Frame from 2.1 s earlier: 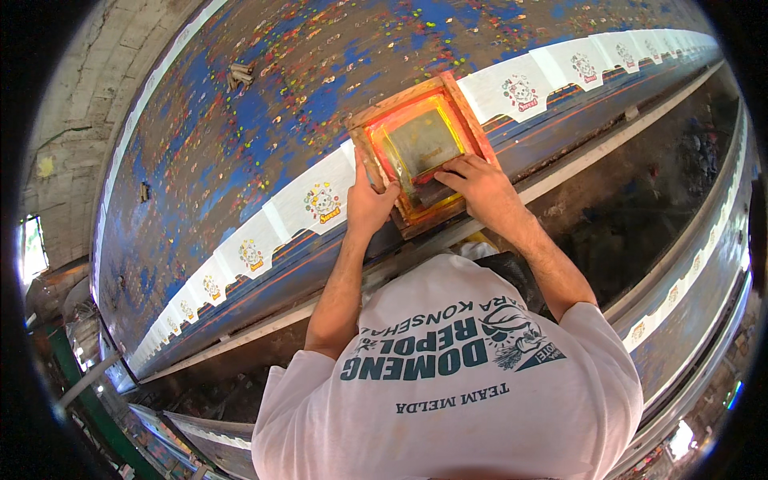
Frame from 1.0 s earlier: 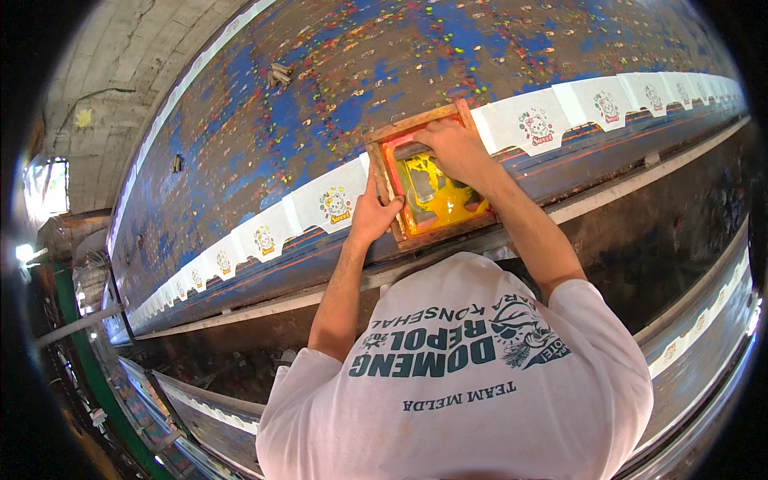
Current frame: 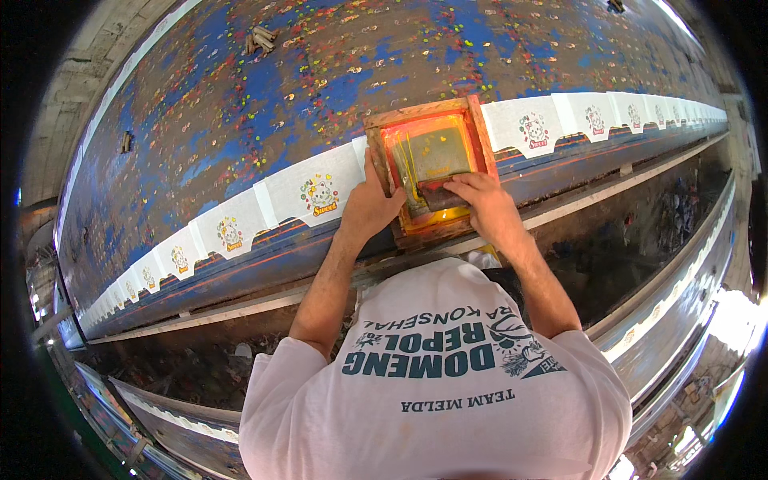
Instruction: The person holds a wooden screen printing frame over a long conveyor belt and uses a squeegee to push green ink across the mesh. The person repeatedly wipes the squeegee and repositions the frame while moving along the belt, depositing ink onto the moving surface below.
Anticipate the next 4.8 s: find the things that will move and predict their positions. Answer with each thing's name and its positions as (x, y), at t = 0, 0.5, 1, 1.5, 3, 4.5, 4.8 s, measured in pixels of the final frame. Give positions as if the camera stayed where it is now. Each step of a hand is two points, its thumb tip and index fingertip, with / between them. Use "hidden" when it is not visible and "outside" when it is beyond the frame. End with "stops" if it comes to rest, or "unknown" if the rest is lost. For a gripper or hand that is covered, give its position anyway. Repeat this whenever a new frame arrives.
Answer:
wooden screen printing frame: (433, 170) (480, 151) (521, 142) (506, 143) (524, 141) (574, 130) (575, 132)
small dark squeegee: (444, 193) (494, 176) (535, 167) (515, 115) (534, 165) (585, 113) (593, 153)
left hand: (399, 191)/(359, 149) (444, 173)/(404, 126) (487, 161)/(452, 117) (483, 161)/(449, 118) (495, 160)/(455, 117) (561, 143)/(529, 104) (559, 144)/(529, 104)
right hand: (472, 203)/(448, 183) (516, 191)/(499, 168) (550, 179)/(540, 158) (530, 124)/(516, 108) (551, 179)/(538, 157) (593, 119)/(584, 104) (605, 157)/(595, 142)

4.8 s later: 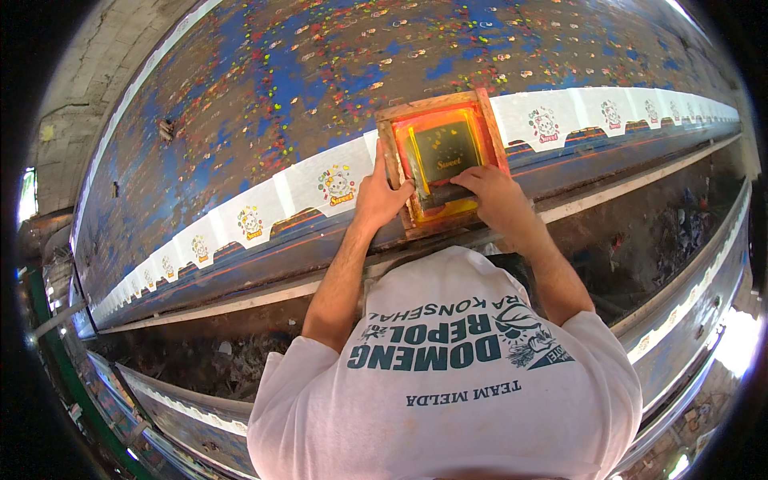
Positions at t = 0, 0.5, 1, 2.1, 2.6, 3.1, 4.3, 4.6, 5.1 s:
wooden screen printing frame: (443, 162) (441, 161) (466, 150) (521, 140) (523, 138) (529, 139) (599, 124) (586, 125) (589, 125)
small dark squeegee: (450, 192) (442, 151) (477, 181) (525, 106) (543, 158) (543, 151) (612, 148) (605, 116) (610, 147)
left hand: (410, 184)/(373, 142) (410, 184)/(373, 143) (429, 173)/(390, 127) (496, 155)/(462, 110) (501, 156)/(462, 114) (504, 158)/(466, 116) (573, 137)/(545, 95) stops
right hand: (474, 194)/(454, 176) (463, 160)/(440, 141) (502, 190)/(481, 168) (541, 117)/(527, 99) (554, 163)/(542, 148) (561, 158)/(544, 139) (621, 156)/(614, 142) (614, 122)/(605, 109) (619, 156)/(611, 138)

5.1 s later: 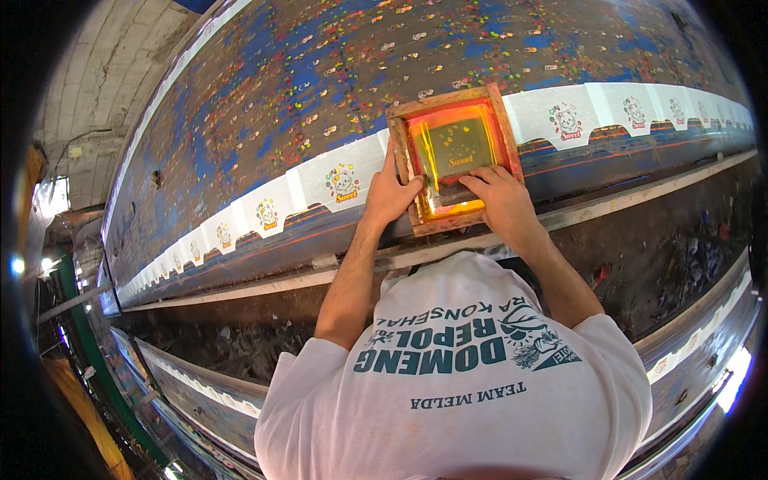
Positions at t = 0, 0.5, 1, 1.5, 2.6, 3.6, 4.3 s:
wooden screen printing frame: (454, 158) (459, 160) (456, 158) (547, 135) (542, 136) (561, 138) (620, 124)
small dark squeegee: (463, 188) (451, 133) (460, 190) (556, 164) (546, 105) (571, 163) (630, 149)
left hand: (421, 180)/(386, 136) (425, 180)/(392, 140) (423, 181)/(388, 137) (511, 157)/(472, 111) (515, 155)/(482, 108) (530, 159)/(490, 114) (591, 141)/(558, 94)
right hand: (484, 198)/(463, 176) (468, 139)/(447, 123) (489, 200)/(465, 176) (573, 176)/(559, 153) (562, 111)/(547, 99) (590, 173)/(573, 151) (643, 161)/(632, 140)

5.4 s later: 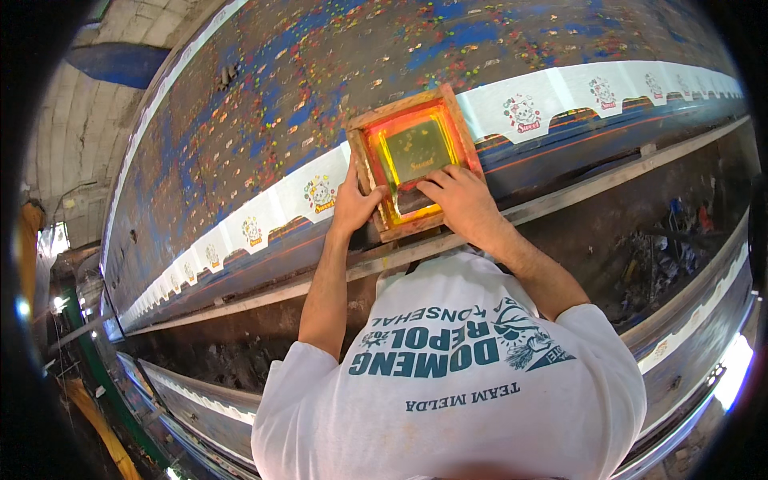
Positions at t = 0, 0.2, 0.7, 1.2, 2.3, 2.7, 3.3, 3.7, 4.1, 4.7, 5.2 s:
wooden screen printing frame: (416, 162) (417, 163) (421, 159) (429, 160) (508, 124) (512, 125) (507, 129) (516, 128) (518, 127) (556, 106) (593, 104)
small dark squeegee: (421, 196) (425, 198) (419, 149) (416, 127) (522, 153) (524, 156) (509, 112) (530, 143) (522, 125) (572, 135) (606, 129)
left hand: (383, 185)/(352, 147) (385, 186)/(353, 147) (391, 185)/(358, 149) (398, 182)/(363, 152) (472, 148)/(435, 109) (476, 149)/(444, 112) (480, 151)/(443, 113) (487, 148)/(448, 111) (490, 148)/(449, 110) (526, 131)/(486, 87) (566, 123)/(533, 82)
right hand: (446, 204)/(422, 184) (447, 200)/(424, 184) (440, 155)/(416, 139) (435, 132)/(413, 121) (545, 167)/(524, 143) (547, 170)/(526, 148) (527, 119)/(507, 102) (548, 147)/(528, 132) (543, 129)/(521, 110) (593, 146)/(574, 124) (622, 143)/(609, 121)

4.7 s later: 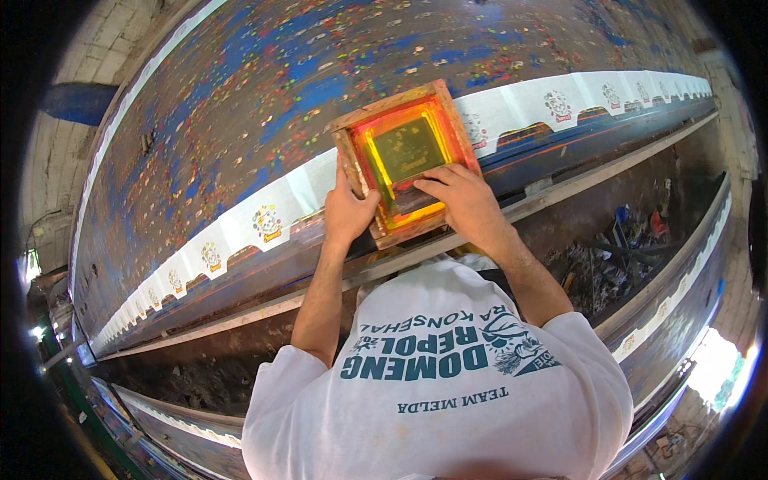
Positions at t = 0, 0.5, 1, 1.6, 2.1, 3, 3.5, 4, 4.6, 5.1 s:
wooden screen printing frame: (406, 162) (464, 147) (460, 147) (459, 150) (460, 149) (466, 150) (469, 150) (474, 150) (470, 146) (548, 118)
small dark squeegee: (418, 194) (475, 175) (472, 177) (439, 119) (476, 182) (483, 155) (481, 160) (462, 119) (481, 177) (559, 145)
left hand: (375, 193)/(336, 150) (429, 173)/(393, 132) (425, 175)/(389, 134) (430, 163)/(392, 134) (423, 153)/(392, 137) (430, 157)/(397, 143) (436, 156)/(404, 143) (436, 158)/(402, 135) (440, 172)/(396, 131) (521, 139)/(483, 98)
right hand: (447, 202)/(419, 183) (499, 187)/(479, 165) (496, 185)/(475, 166) (461, 125)/(440, 111) (496, 170)/(472, 168) (503, 168)/(486, 145) (507, 170)/(486, 150) (488, 122)/(464, 111) (510, 187)/(487, 168) (576, 155)/(562, 136)

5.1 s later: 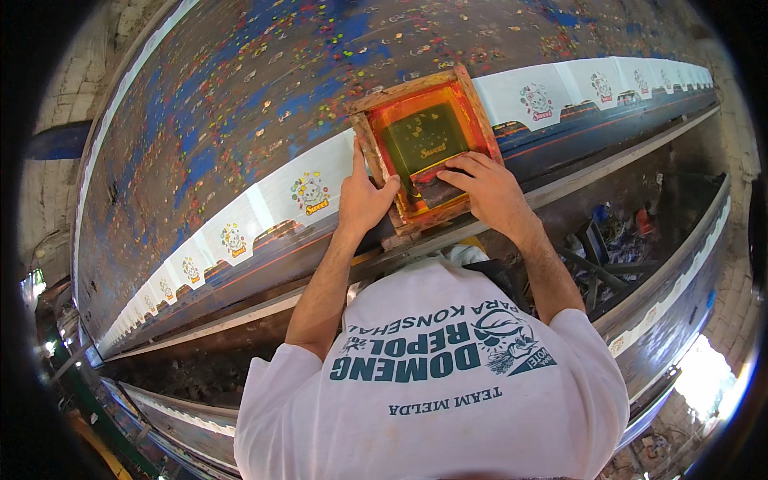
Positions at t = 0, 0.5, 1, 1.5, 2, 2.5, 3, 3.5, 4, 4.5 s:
small dark squeegee: (438, 184) (437, 186) (434, 183) (435, 184) (433, 184) (436, 184) (434, 183) (437, 169) (433, 159) (428, 108)
left hand: (394, 178)/(349, 136) (390, 177)/(352, 134) (393, 177)/(353, 134) (392, 169)/(419, 152) (387, 171)/(414, 155) (396, 166)/(418, 153) (368, 174)/(397, 157) (337, 254)/(343, 231) (354, 236)/(351, 236) (369, 184)/(356, 171)
right hand: (466, 192)/(441, 173) (463, 199)/(441, 177) (462, 188)/(438, 171) (458, 190)/(437, 173) (458, 192)/(435, 173) (457, 189)/(439, 175) (459, 190)/(436, 174) (463, 175)/(440, 158) (458, 160)/(432, 147) (447, 116)/(429, 102)

